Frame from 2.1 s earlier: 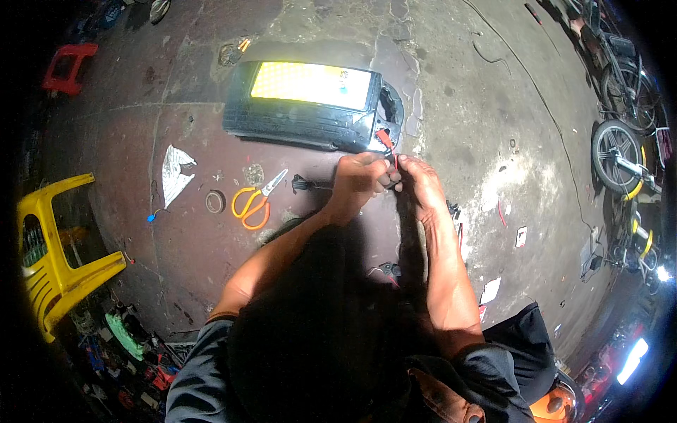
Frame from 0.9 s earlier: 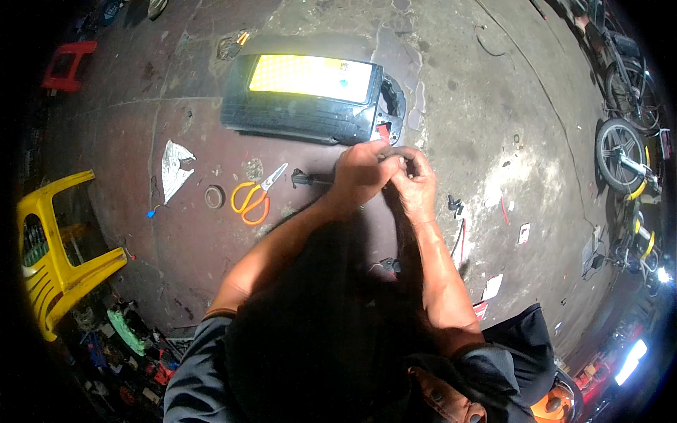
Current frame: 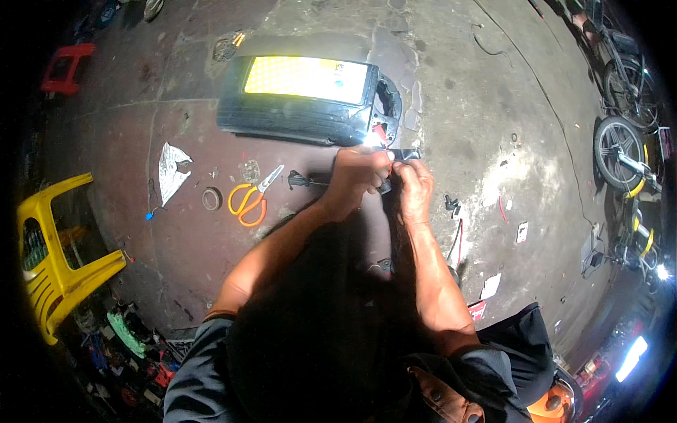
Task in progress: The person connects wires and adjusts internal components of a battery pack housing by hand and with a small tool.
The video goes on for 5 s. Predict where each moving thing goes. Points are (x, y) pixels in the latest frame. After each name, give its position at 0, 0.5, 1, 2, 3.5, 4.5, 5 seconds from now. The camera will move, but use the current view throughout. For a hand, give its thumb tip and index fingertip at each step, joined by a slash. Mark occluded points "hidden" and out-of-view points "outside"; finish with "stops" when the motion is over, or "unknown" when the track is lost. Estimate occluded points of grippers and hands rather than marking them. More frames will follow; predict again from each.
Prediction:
strip of black electrical tape: (405, 154) (392, 151) (376, 154) (380, 157) (384, 160) hidden hidden
left hand: (386, 152)/(386, 165) (386, 156)/(379, 159) (380, 169)/(386, 161) (380, 165)/(377, 168) (371, 158)/(380, 156) (388, 151)/(379, 148) (384, 149)/(376, 150)
right hand: (399, 161)/(394, 163) (398, 150)/(396, 147) (390, 150)/(396, 153) (396, 148)/(385, 149) (389, 167)/(386, 154) (404, 140)/(390, 149) (395, 152)/(390, 154)

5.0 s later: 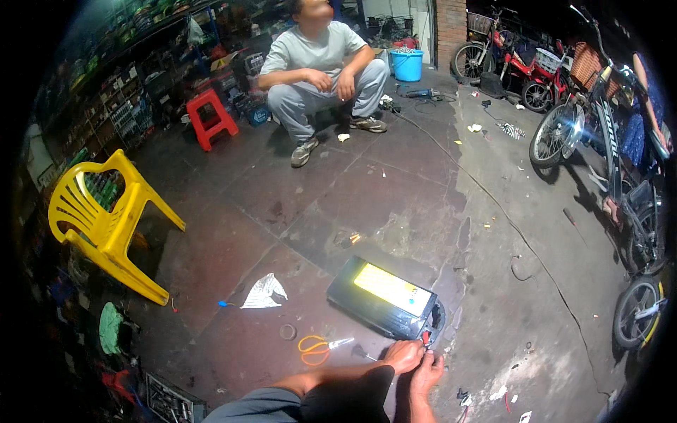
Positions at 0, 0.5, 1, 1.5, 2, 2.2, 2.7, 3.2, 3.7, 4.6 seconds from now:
left hand: (424, 346)/(418, 347) (421, 352)/(421, 347) (414, 357)/(411, 349) (412, 347)/(412, 347) (415, 355)/(418, 352) (415, 348)/(417, 350) (416, 345)/(418, 347) (425, 348)/(424, 349) (421, 347)/(418, 344) (411, 347)/(414, 341)

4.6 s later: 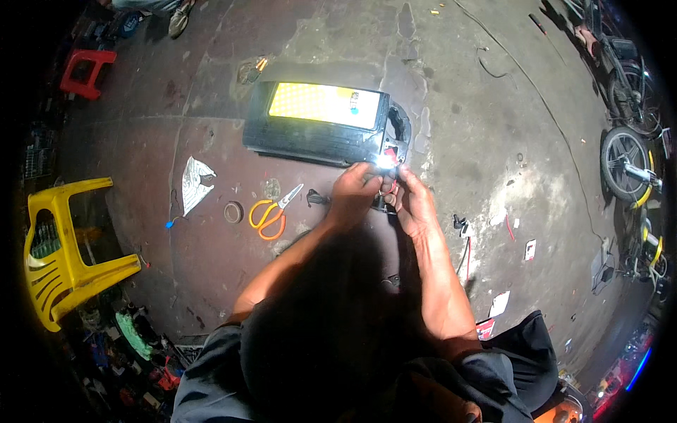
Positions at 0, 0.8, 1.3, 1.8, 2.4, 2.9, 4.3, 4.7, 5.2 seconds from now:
black charging socket with wires: (382, 203) (384, 202) (384, 202) (388, 202) (388, 198) (400, 194) (377, 167) stops
left hand: (378, 176)/(379, 167) (386, 178)/(387, 185) (385, 181)/(382, 180) (391, 175)/(386, 180) (382, 163)/(383, 180) (395, 175)/(398, 182) (376, 144)/(384, 157) (378, 150)/(384, 153) (378, 150)/(381, 148)
right hand: (398, 165)/(390, 168) (394, 168)/(390, 169) (396, 163)/(393, 165) (398, 162)/(391, 168) (406, 159)/(404, 147) (401, 156)/(400, 149) stops

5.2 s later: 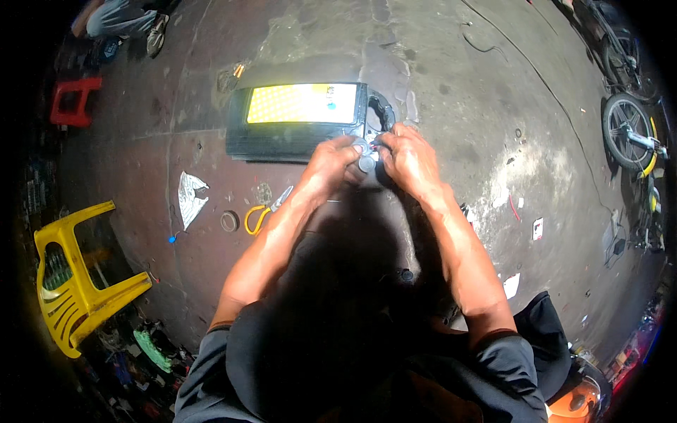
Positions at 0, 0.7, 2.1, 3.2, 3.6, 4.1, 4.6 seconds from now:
left hand: (361, 143)/(366, 140) (363, 145)/(366, 140) (368, 141)/(360, 130) (365, 169)/(366, 143) (368, 168)/(364, 148) (379, 169)/(370, 155) (381, 182)/(369, 152)

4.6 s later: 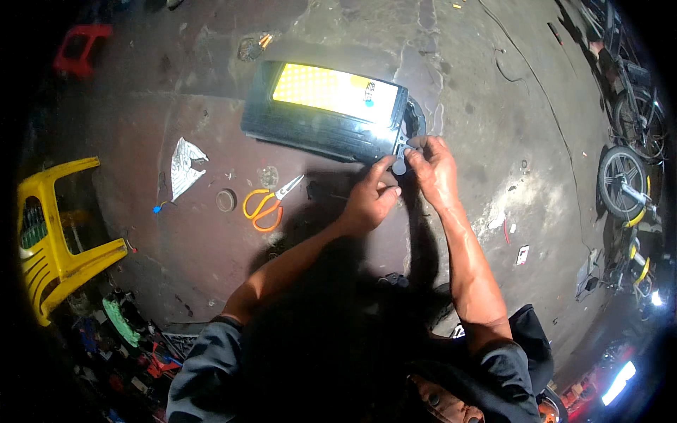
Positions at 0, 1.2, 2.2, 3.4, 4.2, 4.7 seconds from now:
left hand: (399, 189)/(392, 156) (399, 175)/(398, 148) (380, 172)/(385, 148) (402, 162)/(402, 145) (401, 139)/(402, 123) (403, 133)/(410, 129)
right hand: (413, 149)/(415, 139) (415, 153)/(416, 151) (412, 150)/(426, 132) (424, 149)/(427, 135) (418, 144)/(419, 135) (410, 161)/(405, 154)

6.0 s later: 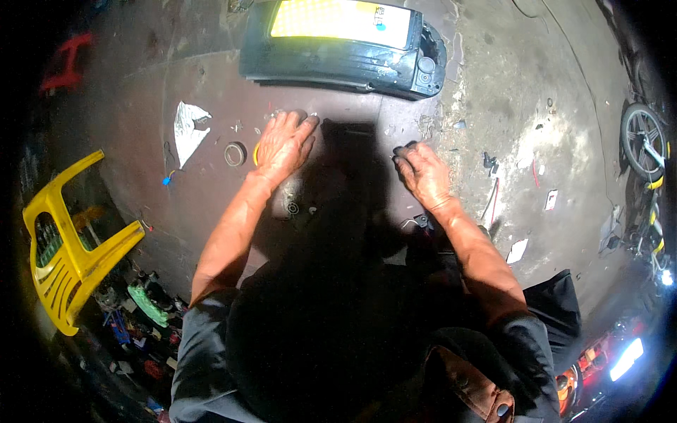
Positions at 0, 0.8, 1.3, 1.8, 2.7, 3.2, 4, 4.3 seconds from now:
black-handled screwdriver: (338, 130) (338, 130) (344, 130) (337, 137) (462, 123) (421, 121) (418, 114) (417, 111)
left hand: (309, 135)/(315, 116) (335, 136)/(336, 123) (336, 135)/(334, 117) (330, 145)/(333, 134) (377, 153)/(368, 137) (403, 140)/(408, 120) (396, 127)/(397, 107) (397, 123)/(399, 105)
right hand: (402, 157)/(403, 148) (380, 167)/(378, 158) (377, 151)/(380, 149) (392, 122)/(388, 121) (493, 94)/(479, 95) (450, 93)/(438, 94) (453, 89)/(440, 81) (450, 85)/(438, 82)

